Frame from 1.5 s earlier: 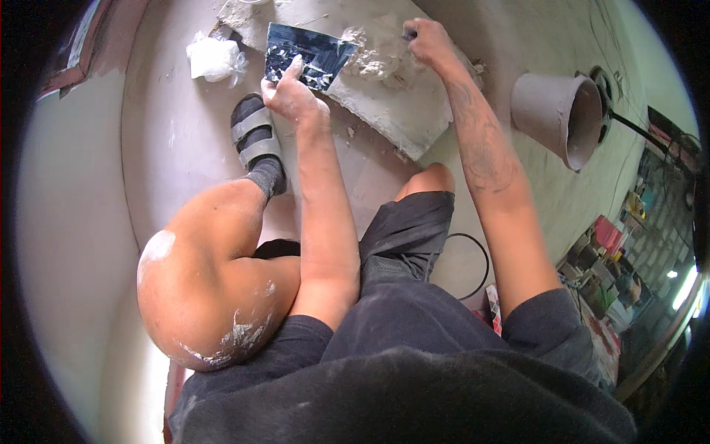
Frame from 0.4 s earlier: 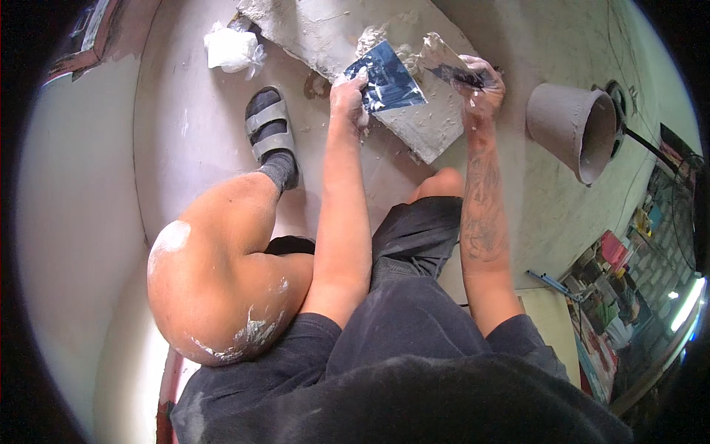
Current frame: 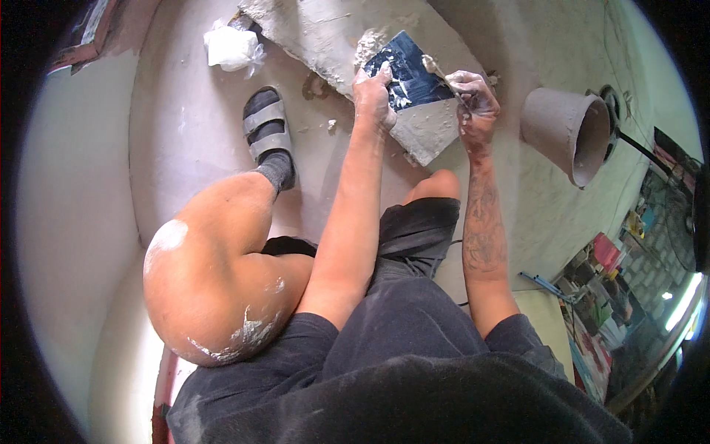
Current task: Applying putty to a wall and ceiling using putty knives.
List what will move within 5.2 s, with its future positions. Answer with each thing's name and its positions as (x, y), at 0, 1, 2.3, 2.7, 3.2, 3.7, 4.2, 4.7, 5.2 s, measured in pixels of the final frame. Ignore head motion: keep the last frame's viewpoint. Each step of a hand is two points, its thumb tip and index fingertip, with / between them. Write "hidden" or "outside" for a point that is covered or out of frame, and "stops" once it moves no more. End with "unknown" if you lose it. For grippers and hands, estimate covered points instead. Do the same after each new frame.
smaller blue steel putty blade: (406, 73) (470, 71) (510, 222) (548, 240) (477, 117) (359, 30) (342, 42) (350, 55) (360, 74)
larger dark steel putty blade: (442, 75) (563, 133) (590, 217) (567, 222) (515, 135) (418, 115) (391, 77) (409, 94) (489, 94)
left hand: (386, 65)/(387, 57) (458, 56)/(450, 32) (524, 211)/(518, 184) (574, 221)/(564, 204) (475, 80)/(483, 85) outside (309, 14)/(320, 14) (321, 24)/(337, 17) (336, 53)/(348, 41)
right hand: (453, 98)/(458, 87) (539, 154)/(547, 131) (586, 238)/(582, 188) (517, 214)/(549, 195) (523, 156)/(517, 154) (421, 137)/(429, 115) (392, 90)/(392, 80) (416, 102)/(404, 99) (487, 114)/(480, 94)

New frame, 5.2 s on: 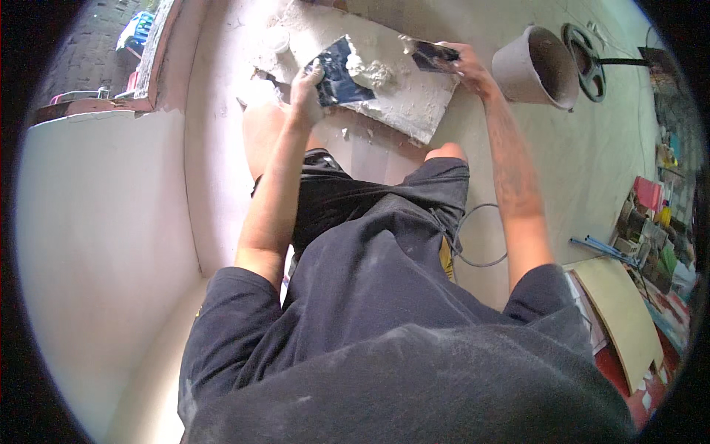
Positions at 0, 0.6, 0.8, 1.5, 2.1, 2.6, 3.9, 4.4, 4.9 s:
smaller blue steel putty blade: (341, 75) (400, 58) (401, 42) (445, 44) (450, 55) (383, 45) (469, 103) (431, 83) (422, 97)
larger dark steel putty blade: (428, 54) (448, 74) (479, 70) (501, 91) (495, 102) (524, 105) (495, 120) (543, 114) (464, 122)
left hand: (320, 67)/(326, 59) (375, 41)/(383, 42) (378, 30)/(379, 30) (425, 50)/(414, 45) (437, 41)/(431, 34) (376, 37)/(374, 25) (429, 119)/(445, 108) (414, 70)/(410, 64) (414, 86)/(415, 80)
right hand: (434, 68)/(424, 59) (456, 83)/(450, 66) (473, 88)/(476, 74) (501, 108)/(503, 96) (494, 121)/(500, 108) (520, 126)/(534, 108) (491, 127)/(480, 116) (528, 135)/(546, 111) (469, 143)/(465, 103)

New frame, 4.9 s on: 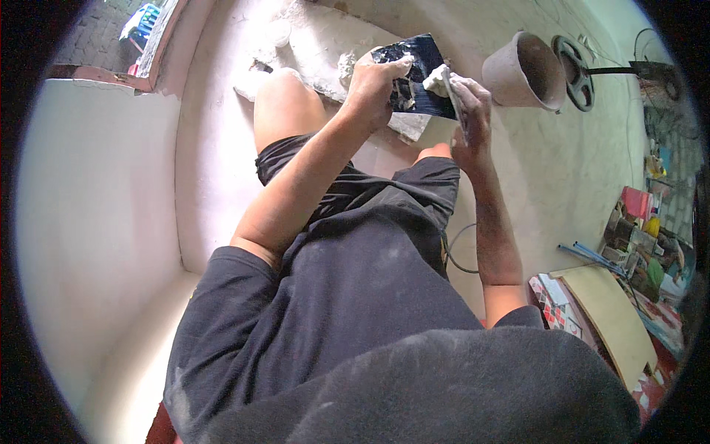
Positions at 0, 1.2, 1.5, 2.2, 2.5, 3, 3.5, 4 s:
smaller blue steel putty blade: (416, 78) (43, 200) hidden hidden hidden hidden hidden hidden
left hand: (409, 67)/(410, 63) (37, 248)/(60, 212) unknown

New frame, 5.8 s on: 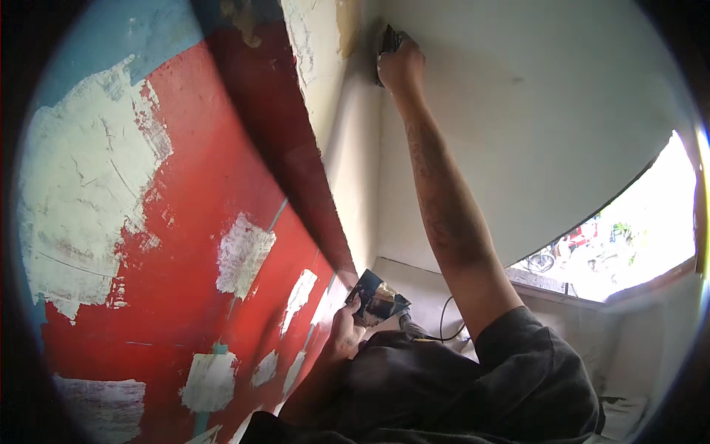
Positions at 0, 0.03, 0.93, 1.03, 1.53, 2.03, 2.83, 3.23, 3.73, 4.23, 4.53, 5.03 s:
smaller blue steel putty blade: (378, 299) (377, 300) (373, 296) (370, 298) (368, 294) (362, 297) (361, 301) (365, 295) (358, 297) (356, 296) (353, 301) (368, 294)
larger dark steel putty blade: (387, 49) (386, 49) (422, 59) (418, 53) (388, 48) (378, 46) (419, 70) (405, 30) (381, 18) (375, 30) (359, 39) (408, 82)
left hand: (359, 298)/(367, 289) (358, 299)/(365, 290) (352, 296)/(360, 286) (352, 297)/(359, 287) (352, 296)/(357, 286) (344, 298)/(347, 287) (345, 301)/(348, 290) (347, 297)/(349, 286) (339, 299)/(339, 288) (340, 298)/(342, 287) (337, 302)/(340, 291) (349, 294)/(355, 285)
right hand: (389, 55)/(393, 40) (388, 54)/(393, 40) (418, 61)/(420, 41) (421, 57)/(421, 38) (390, 62)/(394, 45) (380, 59)/(384, 49) (414, 67)/(420, 58) (403, 36)/(414, 22) (382, 36)/(398, 18) (376, 41)/(382, 31) (366, 55)/(368, 40) (421, 89)/(427, 81)

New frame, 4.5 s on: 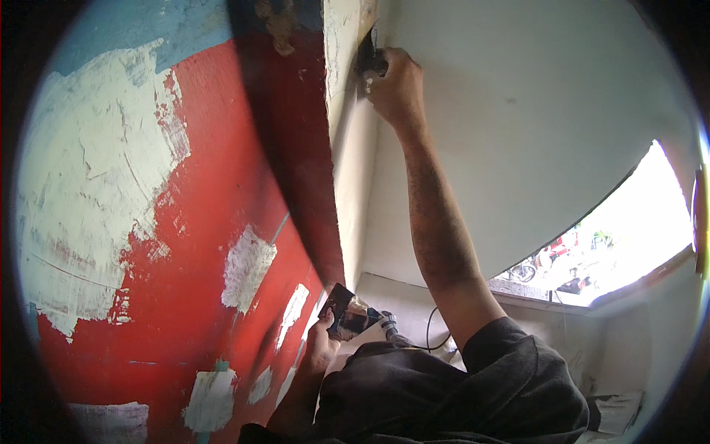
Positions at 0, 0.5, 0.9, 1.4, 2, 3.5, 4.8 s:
smaller blue steel putty blade: (348, 313) (363, 305) (364, 309) (348, 294) (393, 271) (368, 307) (382, 293)
larger dark steel putty blade: (368, 58) (414, 102) (435, 80) (463, 230) (453, 270) (476, 294) (404, 291)
left hand: (333, 314)/(335, 303) (344, 306)/(349, 297) (342, 307)/(347, 300) (337, 286)/(344, 280) (382, 266)/(384, 258) (358, 299)/(358, 292) (381, 280)/(381, 284)
right hand: (374, 73)/(376, 60) (426, 109)/(431, 102) (440, 83)/(452, 85) (469, 242)/(473, 230) (453, 292)/(459, 268) (486, 300)/(480, 290) (415, 296)/(401, 287)

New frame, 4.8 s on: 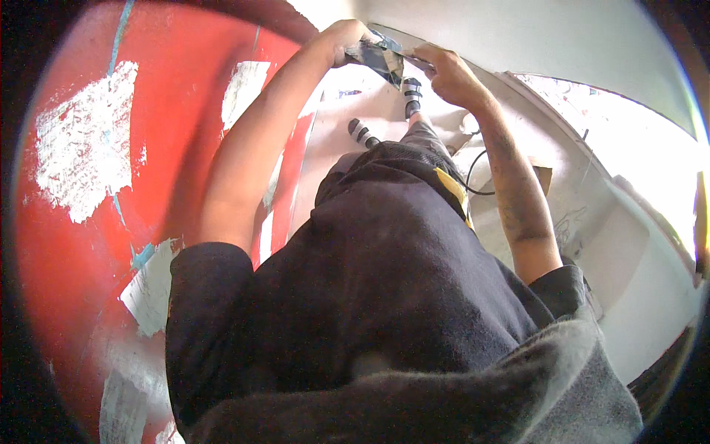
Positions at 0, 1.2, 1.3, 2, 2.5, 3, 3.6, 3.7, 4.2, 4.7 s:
smaller blue steel putty blade: (379, 58) (379, 62) (374, 70) (321, 56) (235, 56) (244, 96) (276, 103) (289, 101) (370, 87) (327, 97)
larger dark steel putty blade: (415, 60) (479, 73) (500, 69) (373, 57) (463, 42) (419, 85) (408, 101) (407, 95) (429, 90) (466, 88)
left hand: (379, 39)/(379, 44) (368, 45)/(378, 47) (351, 55)/(363, 51) (278, 58)/(301, 35) (212, 65)/(219, 44) (230, 126)/(226, 100) (265, 134)/(275, 120) (281, 135)/(281, 114) (341, 130)/(356, 88) (290, 101)/(299, 83)
right hand: (432, 72)/(411, 53) (517, 88)/(489, 46) (564, 103)/(514, 37) (418, 50)/(343, 49) (487, 74)/(480, 57) (446, 127)/(435, 118) (426, 102)/(423, 81) (431, 95)/(426, 77) (463, 77)/(443, 65) (498, 124)/(505, 72)

